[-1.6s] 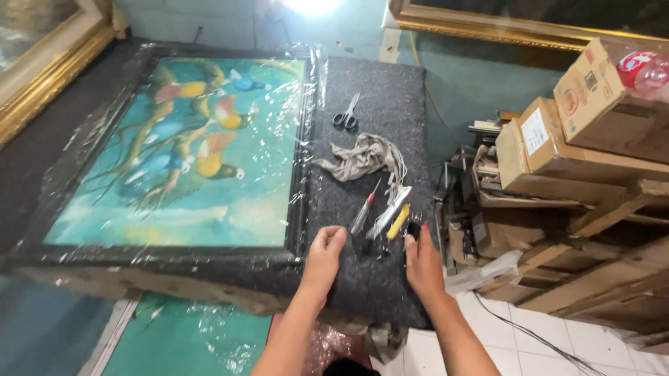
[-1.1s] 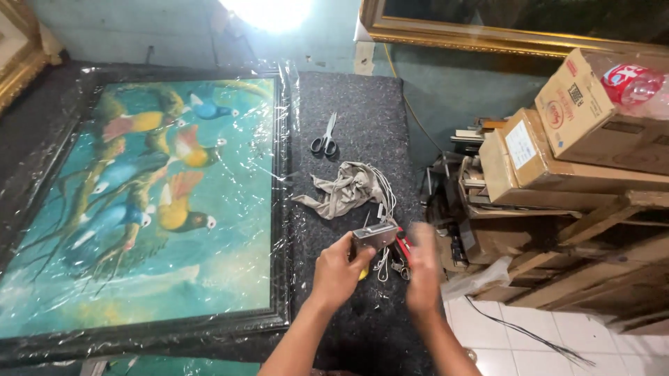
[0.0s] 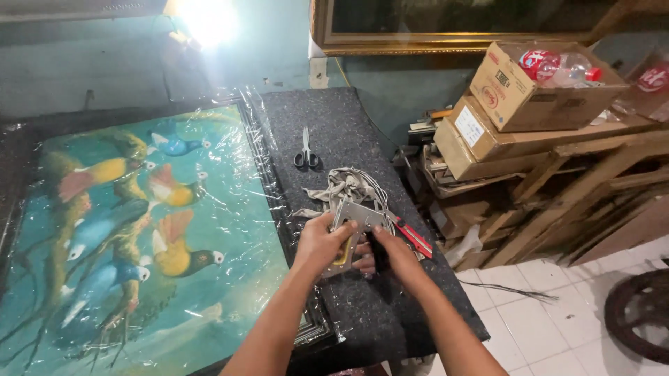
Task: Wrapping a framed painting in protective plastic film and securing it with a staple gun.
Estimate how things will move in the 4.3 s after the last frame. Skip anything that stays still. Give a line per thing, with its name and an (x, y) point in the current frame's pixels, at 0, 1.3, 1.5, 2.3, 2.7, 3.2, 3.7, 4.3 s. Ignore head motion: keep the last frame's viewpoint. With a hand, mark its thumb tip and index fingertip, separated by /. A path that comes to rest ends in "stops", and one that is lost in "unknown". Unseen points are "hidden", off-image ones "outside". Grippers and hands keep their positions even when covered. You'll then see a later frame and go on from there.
silver staple gun: (361, 228) (385, 249) (402, 249) (348, 243) (371, 264) (359, 273) stops
left hand: (360, 227)/(352, 233) (359, 233)/(363, 233) (322, 200)/(325, 199) (277, 245)/(278, 231) (227, 281)/(232, 267) (183, 326)/(189, 305) outside outside
right hand: (374, 227)/(361, 236) (413, 229)/(381, 240) (426, 227)/(393, 233) (333, 266)/(348, 237) (345, 286)/(367, 261) (318, 310)/(324, 284) (283, 351)/(296, 310) (296, 342)/(324, 308)

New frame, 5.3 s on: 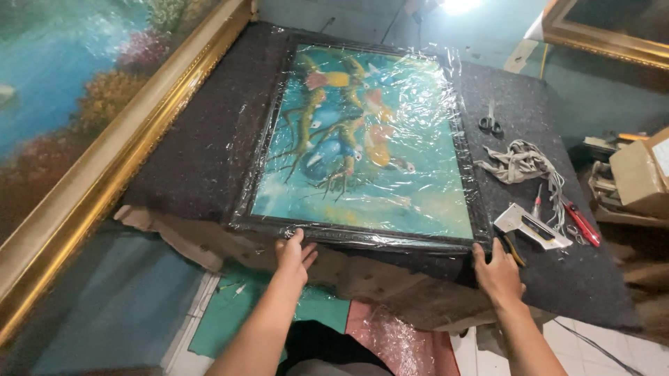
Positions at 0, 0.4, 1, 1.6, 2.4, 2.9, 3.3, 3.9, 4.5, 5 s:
left hand: (299, 228)/(291, 236) (299, 227)/(300, 236) (335, 218)/(319, 237) (333, 221)/(319, 241) (332, 225)/(319, 243) (287, 226)/(276, 248) (285, 223)/(256, 207) (223, 216)/(218, 220) (214, 208)/(213, 218) (214, 207)/(213, 215)
right hand: (477, 246)/(496, 242) (475, 243)/(495, 239) (470, 245)/(495, 240) (469, 242)/(495, 238) (472, 244)/(498, 240) (463, 241)/(482, 222) (481, 255)/(491, 235) (499, 246)/(498, 248) (486, 255)/(495, 261) (482, 261)/(489, 278)

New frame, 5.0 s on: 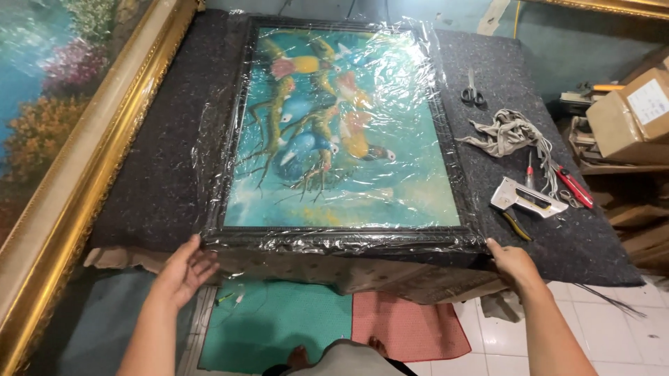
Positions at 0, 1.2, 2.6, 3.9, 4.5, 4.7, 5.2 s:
clear plastic film sheet: (337, 129) (340, 144) (340, 137) stops
left hand: (198, 236)/(199, 244) (201, 250)/(198, 255) (176, 233)/(170, 229) (239, 211)/(213, 192) (315, 247)/(299, 210) (327, 261)/(316, 224) (326, 267)/(316, 225)
right hand: (486, 243)/(493, 257) (491, 237)/(498, 237) (491, 226)/(505, 213) (445, 217)/(463, 195) (393, 246)/(398, 207) (375, 260)/(379, 223) (378, 261)/(378, 226)

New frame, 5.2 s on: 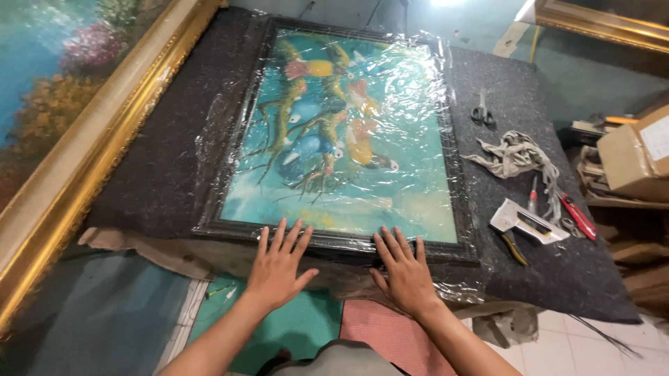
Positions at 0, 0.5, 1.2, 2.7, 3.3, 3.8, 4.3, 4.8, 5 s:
black-framed bird painting: (345, 131) (345, 131) (343, 134) outside outside outside outside stops
clear plastic film sheet: (345, 141) (345, 141) (343, 143) outside outside outside outside outside outside
left hand: (317, 270)/(311, 228) (318, 272)/(311, 227) (312, 241)/(320, 240) outside outside unknown
right hand: (370, 270)/(374, 235) (371, 272)/(374, 236) (370, 265)/(359, 235) outside unknown

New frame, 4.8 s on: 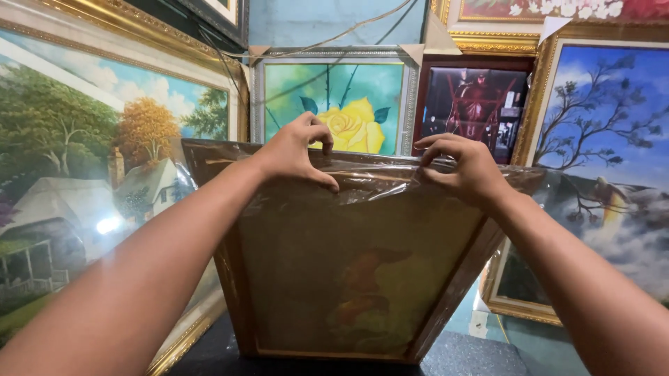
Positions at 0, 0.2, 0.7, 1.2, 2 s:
clear plastic film sheet: (368, 180) (372, 175) (369, 167) (367, 172) (370, 164)
left hand: (333, 183)/(327, 152) (327, 189)/(328, 153) (319, 163)/(319, 158) (329, 181)/(327, 162) (331, 158)/(326, 162)
right hand: (421, 172)/(422, 167) (427, 165)/(427, 158) (429, 174)/(428, 170) (413, 189)/(414, 176) (424, 166)/(415, 168)

